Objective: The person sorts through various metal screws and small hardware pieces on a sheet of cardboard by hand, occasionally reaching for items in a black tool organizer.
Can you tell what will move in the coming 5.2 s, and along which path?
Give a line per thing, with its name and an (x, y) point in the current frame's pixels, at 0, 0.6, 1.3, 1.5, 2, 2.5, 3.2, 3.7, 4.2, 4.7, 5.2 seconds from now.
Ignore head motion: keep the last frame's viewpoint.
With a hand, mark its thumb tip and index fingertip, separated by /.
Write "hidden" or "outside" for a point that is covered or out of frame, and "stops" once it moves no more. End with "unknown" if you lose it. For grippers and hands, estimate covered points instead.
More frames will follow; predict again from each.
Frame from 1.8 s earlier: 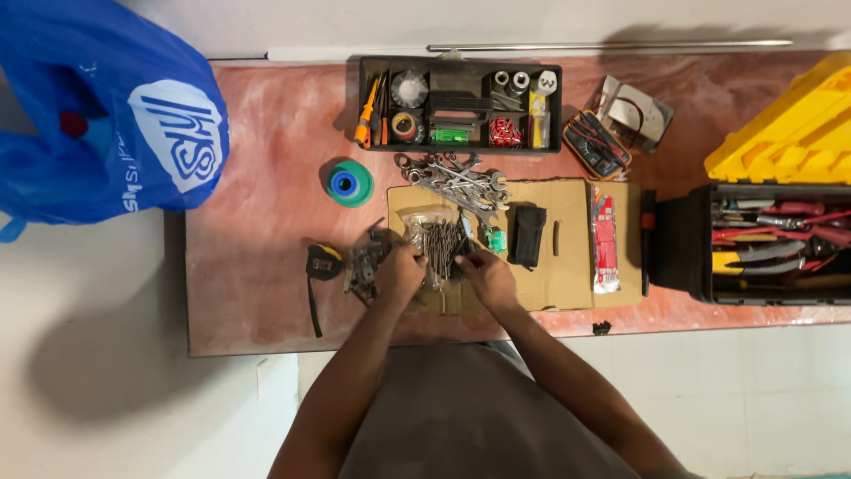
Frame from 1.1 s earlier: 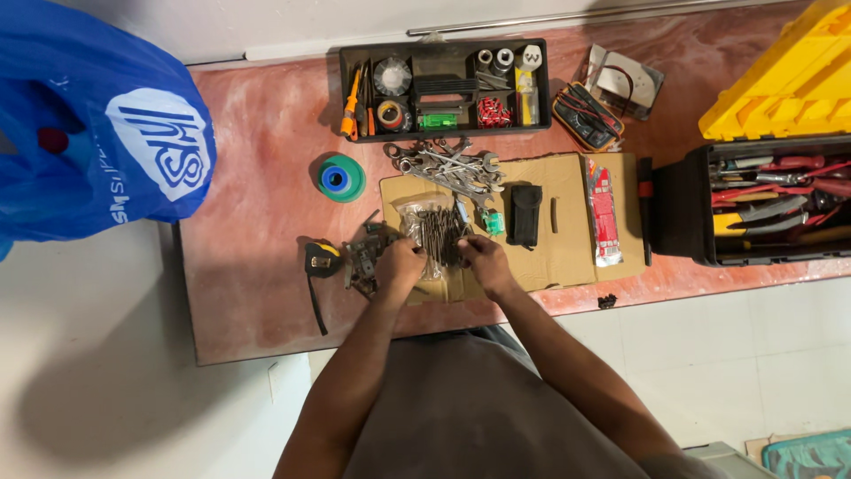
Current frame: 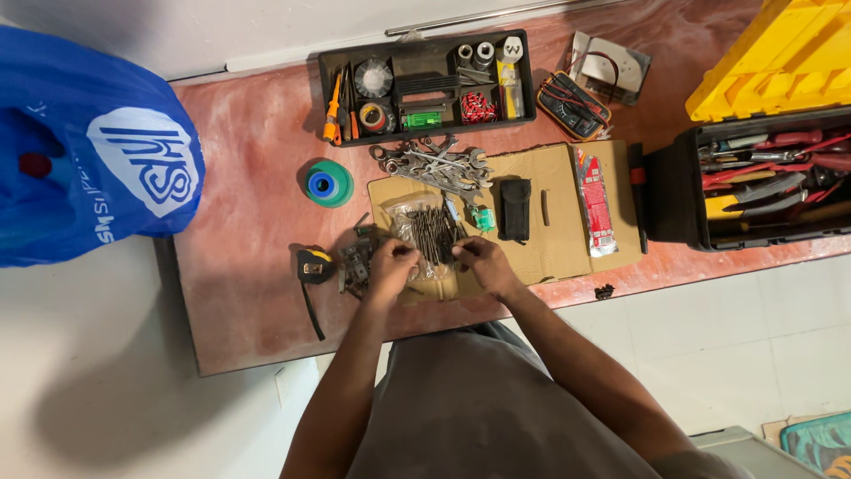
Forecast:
bunch of metal drill bits: hidden (418, 255) (378, 271) (371, 261) (352, 266) (353, 272) (379, 281) (370, 286) (377, 282) (384, 274) (374, 279)
small metal bit: hidden hidden hidden hidden hidden hidden hidden hidden hidden (466, 196) (488, 86)
left hand: (417, 250)/(414, 247) (412, 238)/(424, 238) (360, 248)/(384, 248) (350, 241)/(379, 242) (329, 246)/(356, 243) (326, 251)/(359, 252) (368, 250)/(387, 254) (359, 258)/(378, 261) (367, 252)/(383, 256) (375, 245)/(393, 246) (352, 248)/(368, 249)
right hand: (455, 251)/(457, 251) (426, 259)/(425, 253) (443, 246)/(438, 225) (444, 247)/(443, 230) (415, 262)/(415, 251) (429, 264)/(433, 251) (422, 264)/(424, 236) (421, 257)/(420, 234) (421, 259)/(425, 244) (469, 199)/(467, 189) (488, 89)/(488, 83)

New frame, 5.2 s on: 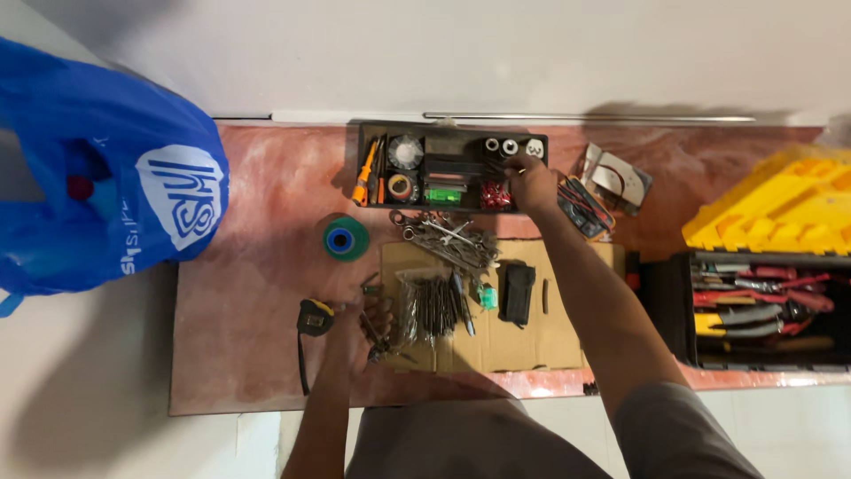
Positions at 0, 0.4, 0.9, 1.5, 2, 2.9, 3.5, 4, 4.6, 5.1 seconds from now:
bunch of metal drill bits: (374, 330) (369, 327) (382, 325) (388, 331) (383, 338) (369, 339) (364, 338) (363, 340) (350, 350) (351, 349)
small metal screw: hidden hidden hidden hidden hidden hidden hidden hidden (425, 325) (394, 332)
left hand: (358, 297)/(372, 299) (357, 299)/(372, 300) (374, 291)/(388, 294) (385, 303)/(400, 308) (379, 312)/(393, 315) (362, 312)/(376, 314) (352, 307)/(367, 308) (353, 310)/(368, 311) (336, 319)/(354, 318) (336, 320)/(354, 320)
right hand: (508, 169)/(509, 163) (508, 165)/(506, 160) (465, 322)/(468, 310) (445, 321)/(443, 298) (444, 316)/(444, 304) (449, 330)/(447, 301) (443, 328)/(439, 308) (442, 328)/(445, 319) (429, 317)/(425, 310) (390, 335)/(394, 323)

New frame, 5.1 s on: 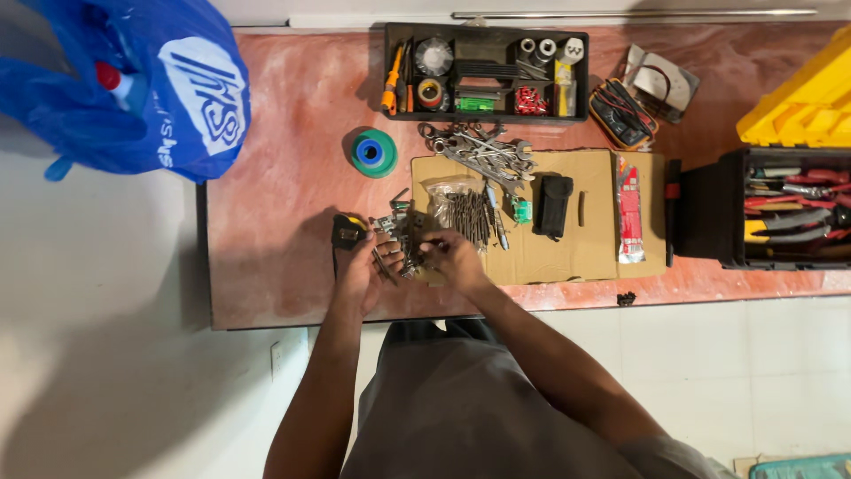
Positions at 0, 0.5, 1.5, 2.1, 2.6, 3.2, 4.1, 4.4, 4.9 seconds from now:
bunch of metal drill bits: (384, 265) (411, 254) (446, 234) (435, 231) (420, 228) (414, 239) (418, 233) (447, 231) (457, 223)
left hand: (369, 235)/(386, 237) (410, 233)/(416, 227) (416, 201)/(456, 213) (406, 200)/(444, 207) (387, 201)/(427, 205) (383, 208)/(421, 214) (394, 203)/(428, 213) (427, 198)/(459, 210) (463, 226)/(468, 204)
right hand: (423, 250)/(426, 239) (461, 251)/(477, 252) (466, 247)/(467, 252) (456, 244)/(463, 238) (469, 241)/(484, 227) (451, 233)/(460, 190) (466, 222)/(474, 201) (475, 227)/(474, 202) (481, 209)/(478, 187)

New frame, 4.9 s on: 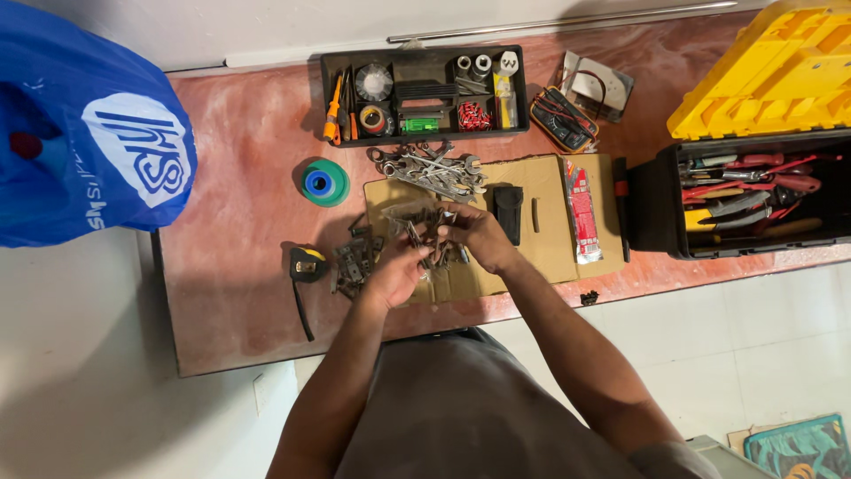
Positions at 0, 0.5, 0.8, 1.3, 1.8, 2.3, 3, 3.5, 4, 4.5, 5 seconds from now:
bunch of metal drill bits: (419, 247) (420, 251) (433, 251) (431, 252) (368, 261) (341, 284) (358, 277) (363, 284) (363, 281) (390, 263) (389, 258)
left hand: (425, 250)/(428, 227) (424, 239)/(425, 234) (428, 233)/(442, 230) (436, 242)/(437, 230) (362, 239)/(366, 231) (330, 265)/(334, 256) (346, 253)/(361, 251) (348, 257)/(364, 253) (352, 255)/(365, 253) (362, 236)/(398, 236) (360, 232)/(399, 229)
right hand: (442, 231)/(437, 209) (449, 240)/(443, 217) (445, 246)/(439, 217) (447, 244)/(430, 220) (439, 249)/(429, 235) (365, 287)/(366, 261) (415, 258)/(420, 232) (409, 254)/(408, 229) (406, 245)/(411, 236) (426, 251)/(422, 245) (402, 252)/(399, 244)

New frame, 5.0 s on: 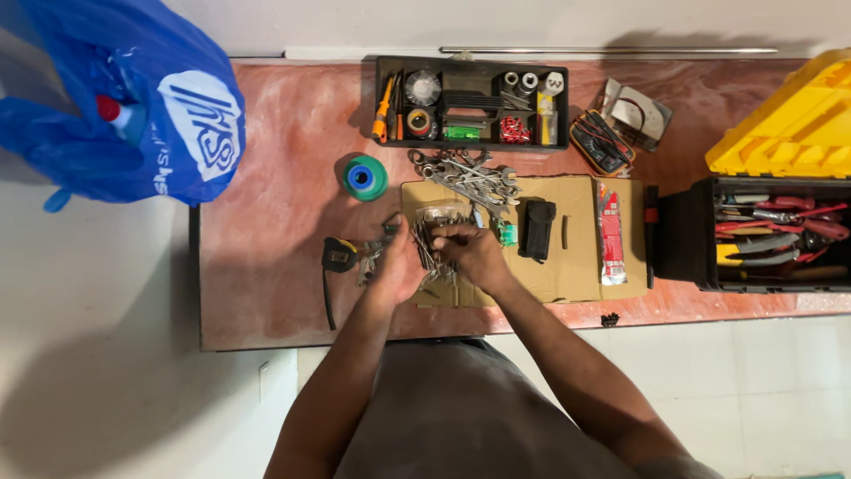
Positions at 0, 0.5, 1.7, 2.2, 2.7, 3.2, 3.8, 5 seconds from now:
bunch of metal drill bits: (424, 246) (364, 244) (392, 247) (410, 266) (408, 251) (414, 247) (410, 255) (487, 249)
thin metal bit: hidden (427, 239) (523, 140) (526, 84) hidden hidden hidden hidden
left hand: (399, 217)/(436, 220) (360, 235)/(366, 221) (392, 236)/(397, 222) (408, 248)/(408, 238) (409, 239)/(409, 225) (402, 226)/(421, 232) (388, 232)/(423, 235) (479, 228)/(497, 222)
right hand: (438, 242)/(435, 234) (428, 242)/(423, 236) (522, 155)/(523, 133) (524, 90)/(521, 74) (491, 225)/(493, 217) (447, 243)/(454, 215) (443, 237)/(452, 218) (522, 226)/(523, 203)

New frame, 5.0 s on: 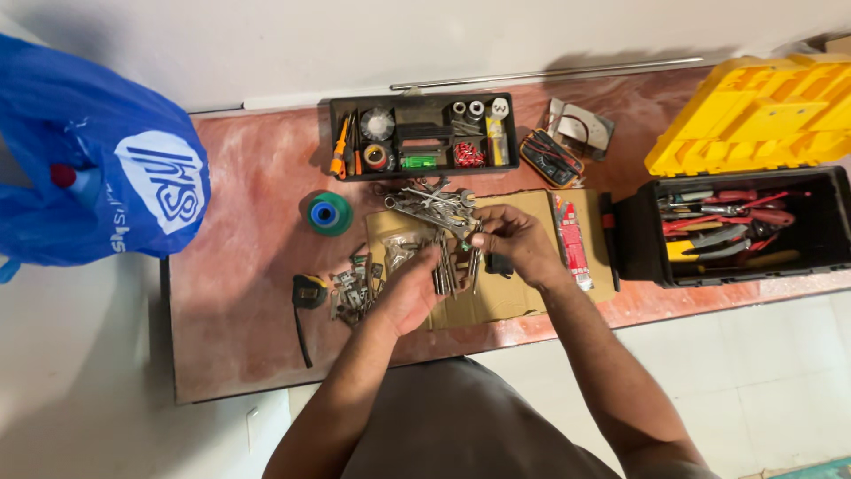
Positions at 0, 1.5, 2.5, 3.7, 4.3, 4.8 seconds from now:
bunch of metal drill bits: (444, 267) (453, 249) (424, 256) (381, 279) stops
left hand: (433, 248)/(452, 240) (470, 260)/(468, 243) (393, 213)/(424, 233) (369, 257)/(378, 253) (345, 254)/(393, 251) (344, 253)/(398, 250)
right hand: (474, 242)/(473, 219) (516, 239)/(469, 239) (474, 245)/(431, 256) (450, 281)/(454, 270) (420, 277)/(420, 243) (424, 281)/(425, 245)

